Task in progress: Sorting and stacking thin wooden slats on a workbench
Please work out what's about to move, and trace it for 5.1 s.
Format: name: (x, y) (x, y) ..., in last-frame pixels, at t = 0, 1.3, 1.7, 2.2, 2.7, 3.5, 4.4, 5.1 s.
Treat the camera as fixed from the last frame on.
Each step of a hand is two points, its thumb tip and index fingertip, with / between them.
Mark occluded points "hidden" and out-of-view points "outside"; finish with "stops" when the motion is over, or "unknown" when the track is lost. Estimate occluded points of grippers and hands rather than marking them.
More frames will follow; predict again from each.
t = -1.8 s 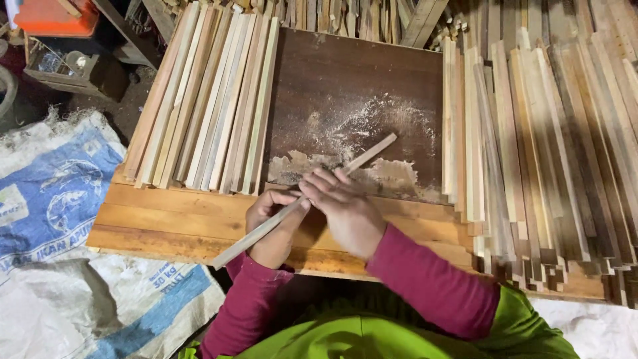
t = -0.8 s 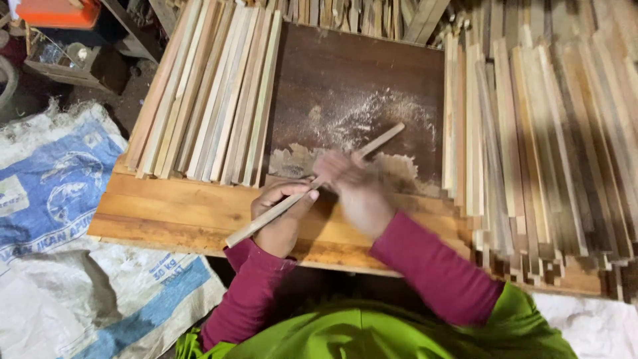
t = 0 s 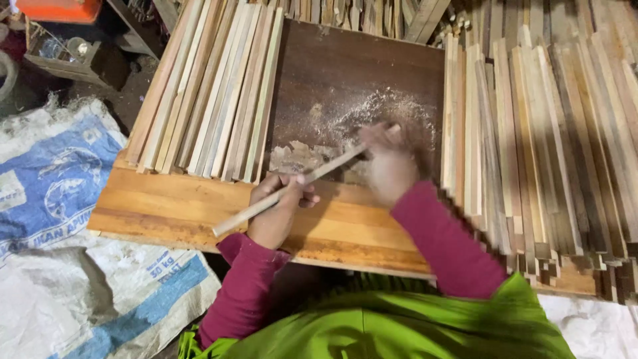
pale brown wooden slat: (306, 179) (317, 194) (329, 208) (321, 193) (236, 128) (182, 98) hidden hidden
small brown sandpaper piece: hidden hidden hidden (392, 112) (259, 107) (215, 57) (468, 160) (474, 159)
left hand: (302, 177)/(304, 185) (323, 199)/(322, 197) (324, 208)/(331, 210) (321, 199)/(322, 197) (232, 183)/(221, 174) (165, 160)/(161, 157) (453, 148)/(448, 154) (471, 159)/(454, 145)
right hand: (373, 154)/(360, 139) (389, 153)/(387, 128) (371, 137)/(360, 118) (388, 125)/(381, 116) (245, 80)/(256, 70) (200, 59)/(209, 47) (484, 171)/(481, 155) (492, 172)/(491, 156)

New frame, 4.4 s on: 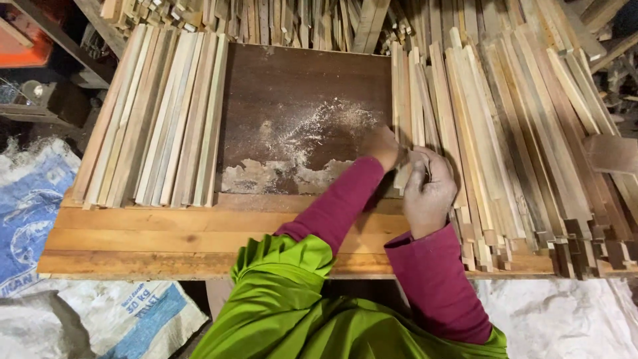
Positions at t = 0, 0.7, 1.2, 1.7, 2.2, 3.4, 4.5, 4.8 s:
light tan wooden slat: hidden (409, 125) (324, 179) (284, 174) (267, 182) (264, 184) (254, 193) (257, 191)
small brown sandpaper piece: (405, 156) (411, 153) (371, 150) hidden hidden hidden hidden hidden
left hand: (400, 145)/(398, 151) (418, 154)/(403, 141) (310, 203)/(314, 192) (276, 194)/(271, 183) (246, 187)/(253, 182) (241, 195)/(243, 187) (252, 189)/(250, 183) (255, 195)/(251, 187)
right hand: (421, 164)/(415, 149) (429, 164)/(425, 149) (375, 160)/(362, 143) (326, 163)/(316, 139) (337, 151)/(326, 124) (312, 153)/(300, 149) (333, 142)/(322, 130) (300, 173)/(302, 148)

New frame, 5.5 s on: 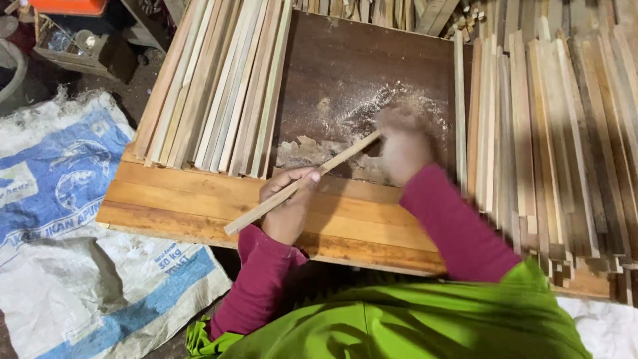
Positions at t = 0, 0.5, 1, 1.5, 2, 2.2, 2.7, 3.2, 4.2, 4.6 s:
light tan wooden slat: (312, 177) (316, 174) (318, 181) (311, 175) (324, 180) (323, 181) (305, 172) (342, 149) (319, 170) (322, 165)
left hand: (321, 178)/(314, 173) (324, 176)/(314, 170) (329, 184)/(321, 175) (317, 175)/(313, 170) (329, 186)/(329, 185) (327, 188)/(330, 188) (316, 175)/(312, 167) (343, 176)/(347, 193) (306, 169)/(320, 168) (305, 171)/(314, 168)
right hand: (387, 143)/(376, 126) (342, 162)/(331, 145) (343, 167)/(331, 153) (356, 156)/(342, 141) (378, 136)/(363, 132) (383, 152)/(370, 131) (396, 142)/(388, 134) (381, 152)/(370, 139) (348, 157)/(333, 136) (366, 139)/(355, 126)

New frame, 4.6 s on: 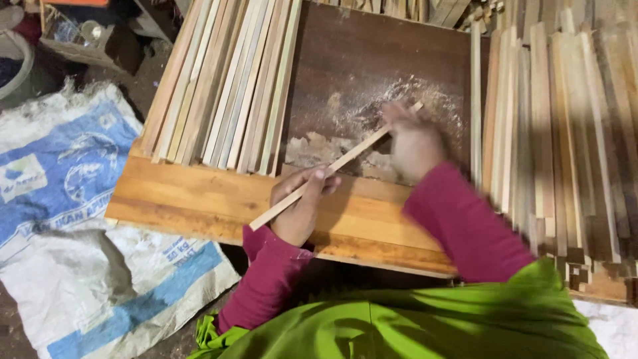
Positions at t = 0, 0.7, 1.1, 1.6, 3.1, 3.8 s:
light tan wooden slat: (336, 166) (339, 172) (326, 172) (334, 165) (315, 192) (314, 179)
left hand: (320, 173)/(328, 169) (339, 183)/(336, 174) (324, 173)/(323, 170) (327, 182)/(322, 172) (337, 182)/(336, 171) (332, 177)/(333, 169)
right hand: (380, 139)/(370, 125) (353, 171)/(331, 154) (403, 133)/(387, 112) (388, 147)/(377, 125) (354, 168)/(347, 150) (409, 141)/(397, 119)

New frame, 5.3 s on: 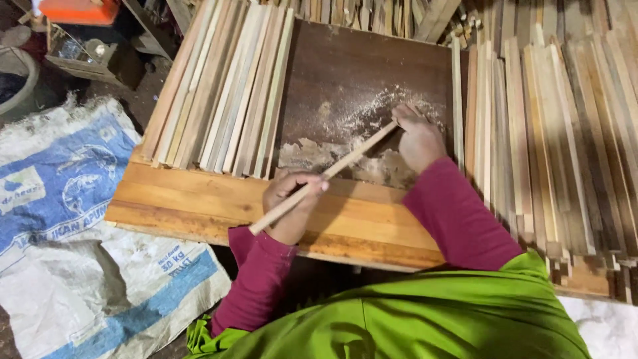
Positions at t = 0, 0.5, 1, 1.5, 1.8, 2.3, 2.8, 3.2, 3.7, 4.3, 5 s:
light tan wooden slat: (327, 175) (338, 186) (317, 177) (248, 90) (219, 97) hidden hidden hidden hidden hidden hidden
pale greenish wooden slat: (458, 117) (458, 117) (458, 117) (458, 117) (458, 117) (458, 117) (458, 117) (458, 117) (458, 118) (420, 131) (344, 156)
small brown sandpaper piece: hidden hidden (400, 109) (268, 81) (312, 100) (387, 132) (464, 166) (484, 162) (489, 166) (471, 158) hidden
left hand: (327, 182)/(322, 178) (333, 199)/(335, 200) (313, 183)/(308, 183) (234, 169)/(222, 164) (199, 159)/(195, 158) (196, 157)/(191, 155) (447, 176)/(443, 175) (454, 158)/(448, 158) (457, 156)/(444, 162) (408, 159)/(400, 157) (331, 165)/(337, 160)
right hand: (411, 139)/(391, 118) (397, 144)/(385, 128) (410, 117)/(398, 102) (252, 60)/(267, 51) (218, 63)/(230, 60) (245, 69)/(252, 42) (477, 170)/(475, 147) (498, 174)/(498, 155) (499, 175)/(501, 158) (476, 168)/(473, 146) (392, 151)/(387, 125)

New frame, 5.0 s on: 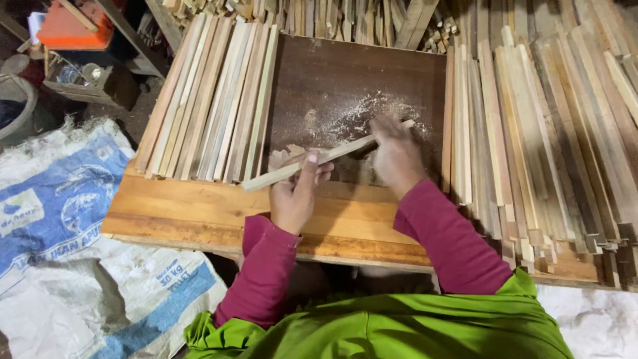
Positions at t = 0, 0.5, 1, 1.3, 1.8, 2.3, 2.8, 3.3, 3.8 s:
pale greenish wooden slat: (328, 155) (311, 157) (315, 166) (310, 170) (312, 171) (307, 173) (303, 174) (301, 166) (301, 169)
left hand: (312, 160)/(318, 155) (292, 165)/(300, 166) (306, 175)/(311, 167) (294, 166)/(300, 165) (304, 171)/(307, 159) (303, 171)/(304, 161) (304, 173)/(303, 162) (296, 167)/(293, 160) (299, 166)/(293, 159)
right hand: (374, 148)/(367, 123) (369, 151)/(360, 120) (343, 160)/(329, 139) (388, 131)/(375, 113) (390, 133)/(374, 110) (386, 129)/(368, 114) (364, 140)/(351, 120) (329, 157)/(320, 141) (330, 161)/(316, 141)

